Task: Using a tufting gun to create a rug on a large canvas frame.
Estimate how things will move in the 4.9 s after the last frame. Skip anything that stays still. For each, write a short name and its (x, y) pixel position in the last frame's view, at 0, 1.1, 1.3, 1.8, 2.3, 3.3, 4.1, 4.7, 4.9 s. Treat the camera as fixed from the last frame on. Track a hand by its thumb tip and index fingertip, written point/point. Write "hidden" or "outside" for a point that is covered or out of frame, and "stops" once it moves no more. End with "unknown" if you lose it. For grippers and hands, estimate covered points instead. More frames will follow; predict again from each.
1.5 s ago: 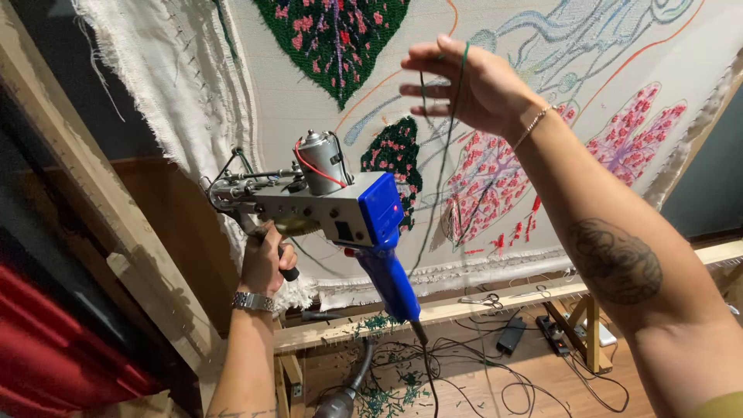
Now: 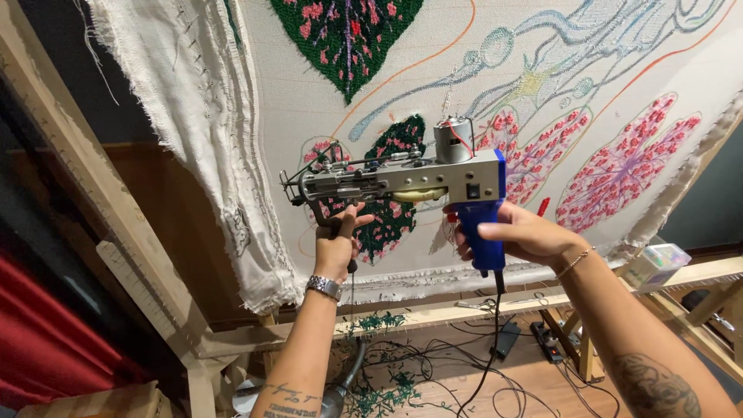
silver and blue tufting gun: (424, 183) (515, 214) (517, 233) (502, 242) (487, 236) (442, 225) (447, 229) (490, 247) (498, 247)
dark green yarn: (352, 290) (421, 274) (428, 277) (428, 280) (417, 273) (408, 267) (411, 268) (417, 272) (417, 276)
left hand: (351, 208)/(362, 205) (427, 226)/(423, 221) (432, 230)/(421, 248) (419, 232)/(408, 249) (412, 226)/(400, 246) (387, 209)/(376, 221) (388, 205)/(379, 214) (430, 234)/(434, 239) (432, 239)/(432, 243)
right hand: (486, 237)/(447, 216) (528, 250)/(525, 246) (529, 271)/(527, 265) (497, 274)/(500, 270) (483, 263)/(487, 264) (431, 254)/(437, 255) (434, 257)/(441, 260) (479, 280)/(484, 275) (484, 278)/(489, 274)

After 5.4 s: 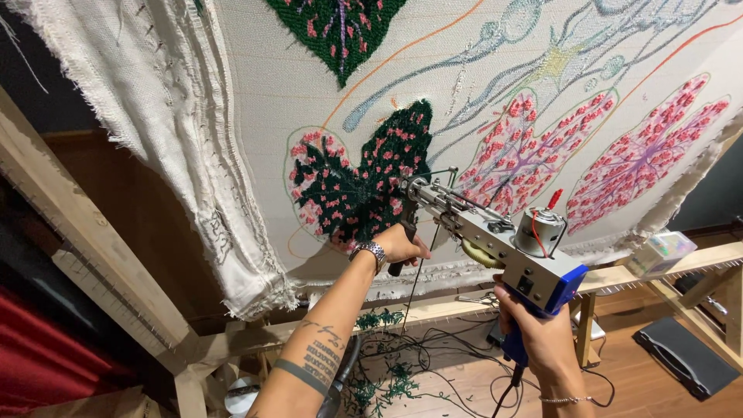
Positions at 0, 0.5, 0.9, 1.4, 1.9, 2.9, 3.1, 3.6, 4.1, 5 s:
silver and blue tufting gun: (505, 250) (493, 235) (472, 228) (476, 232) (514, 245) (517, 245) (516, 244) (482, 228) (474, 230) (529, 248)
dark green yarn: (416, 284) (426, 281) (419, 270) (430, 270) (431, 280) (430, 284) (430, 283) (420, 269) (422, 266) (434, 281)
left hand: (426, 256)/(426, 256) (435, 242)/(425, 243) (428, 220)/(425, 218) (428, 220)/(422, 217) (445, 230)/(451, 233) (452, 239)/(451, 241) (452, 242)/(452, 240) (438, 219)/(431, 215) (430, 218)/(427, 218) (451, 234)/(454, 237)
right hand: (499, 293)/(500, 283) (485, 276)/(490, 271) (459, 267)/(466, 265) (460, 271)/(469, 269) (510, 291)/(516, 290) (511, 286)/(511, 281) (509, 284)/(510, 281) (471, 264)/(477, 265) (461, 270)/(465, 272) (521, 293)/(520, 284)

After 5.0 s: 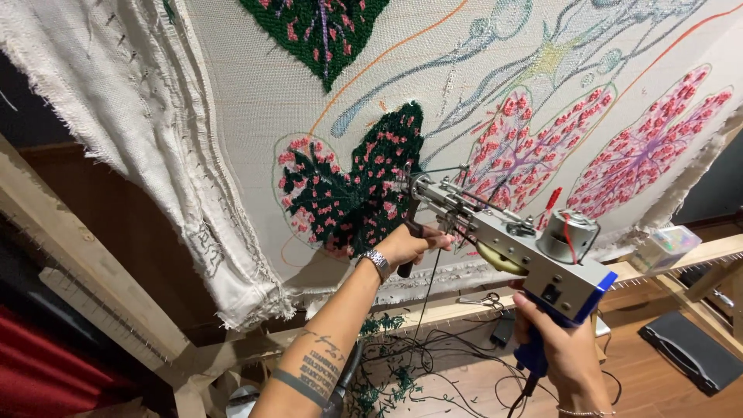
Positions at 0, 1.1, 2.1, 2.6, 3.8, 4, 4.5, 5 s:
silver and blue tufting gun: (525, 253) (526, 258) (523, 262) (525, 261) (479, 234) (473, 233) (481, 234) (488, 236)
dark green yarn: (431, 288) (432, 290) (429, 297) (432, 296) (418, 276) (416, 275) (422, 273) (422, 274)
left hand: (447, 239)/(450, 242) (438, 245)/(451, 242) (448, 260)/(444, 264) (447, 247)/(452, 248) (434, 224)/(428, 223) (428, 219)/(427, 227) (430, 218)/(431, 217) (435, 221)/(431, 221)
right hand: (517, 300)/(517, 290) (523, 307)/(522, 305) (523, 313)/(522, 308) (520, 313)/(512, 296) (468, 281)/(470, 266) (461, 281)/(461, 271) (467, 281)/(466, 275) (473, 283)/(471, 273)

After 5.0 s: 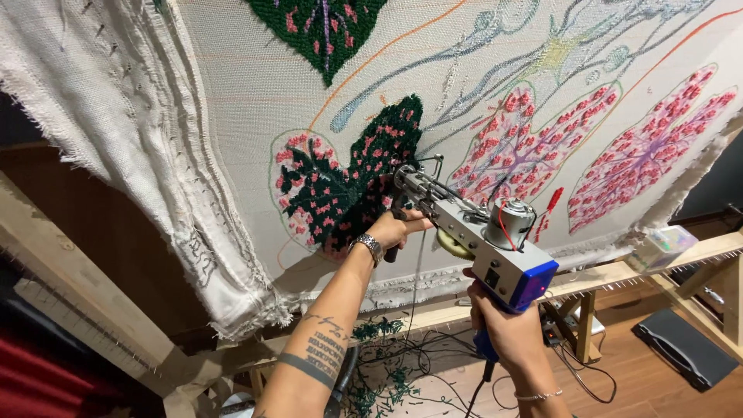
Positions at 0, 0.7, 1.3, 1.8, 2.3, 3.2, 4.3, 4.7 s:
silver and blue tufting gun: (485, 239) (477, 233) (482, 230) (538, 253) (582, 266) (579, 280) (542, 233) (428, 110)
dark green yarn: (418, 276) (415, 275) (413, 267) (441, 289) (458, 305) (452, 329) (421, 333) (374, 351)
left hand: (431, 223)/(427, 222) (424, 214)/(422, 218) (424, 208)/(424, 206) (451, 239)/(458, 239) (481, 254)/(468, 257) (457, 278)/(465, 271) (411, 265)/(429, 259) (338, 229)/(355, 223)
right hand: (471, 289)/(469, 278) (465, 280)/(467, 273) (475, 282)/(475, 269) (542, 314)/(537, 306) (590, 339)/(574, 323) (597, 360)/(577, 337) (704, 329)/(581, 300) (379, 402)/(373, 378)

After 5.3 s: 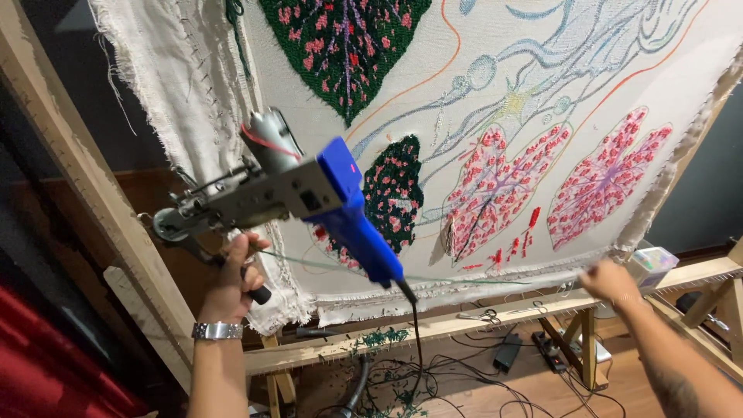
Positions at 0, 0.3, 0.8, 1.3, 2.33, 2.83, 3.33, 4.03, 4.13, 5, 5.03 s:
silver and blue tufting gun: (273, 195) (334, 237) (353, 236) (384, 250) (383, 173) (361, 214) (369, 241) (436, 242) (429, 243) (269, 242) (272, 242)
dark green yarn: (441, 280) (458, 158) (476, 226) (484, 282) (396, 247) (475, 222) (433, 250) (385, 282) (385, 287) (470, 289) (291, 297)
left hand: (238, 240)/(253, 241) (286, 254)/(305, 253) (322, 234)/(328, 235) (332, 213)/(354, 208) (325, 182)/(330, 190) (311, 215)/(316, 224) (312, 237)/(307, 245) (358, 232)/(354, 236) (351, 233)/(346, 239) (216, 257)/(217, 264) (221, 257)/(222, 265)
right hand: (578, 274)/(588, 276) (478, 104)/(468, 99) (401, 152)/(400, 159) (410, 201)/(394, 190) (510, 380)/(514, 375) (490, 146)/(485, 137) unknown

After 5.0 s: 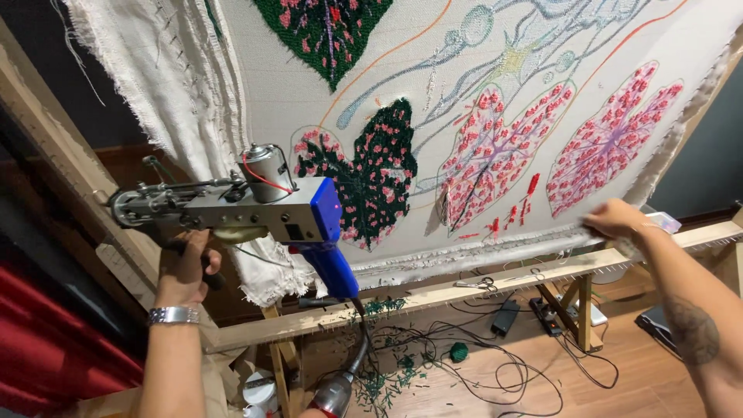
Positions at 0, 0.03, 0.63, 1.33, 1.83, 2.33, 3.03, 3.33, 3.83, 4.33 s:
silver and blue tufting gun: (255, 212) (258, 213) (346, 195) (446, 188) (487, 208) (503, 212) (501, 209) (482, 207) (474, 206) (467, 205)
dark green yarn: (464, 258) (285, 267) (303, 292) (376, 277) (398, 279) (409, 276) (437, 241) (424, 243) (415, 244) (419, 246)
left hand: (201, 228)/(203, 235) (207, 228)/(208, 235) (287, 210)/(296, 217) (372, 214)/(379, 211) (404, 225)/(410, 227) (422, 231)/(424, 235) (419, 210)/(416, 213) (404, 210)/(402, 211) (399, 210)/(396, 211) (396, 209)/(394, 214)
right hand: (579, 220)/(587, 229) (568, 216)/(574, 225) (508, 215)/(498, 203) (477, 222)/(469, 221) (507, 240)/(497, 244) (519, 246)/(510, 250) (499, 241)/(508, 246) (476, 237)/(487, 244) (465, 233)/(475, 238) (456, 231)/(466, 241)

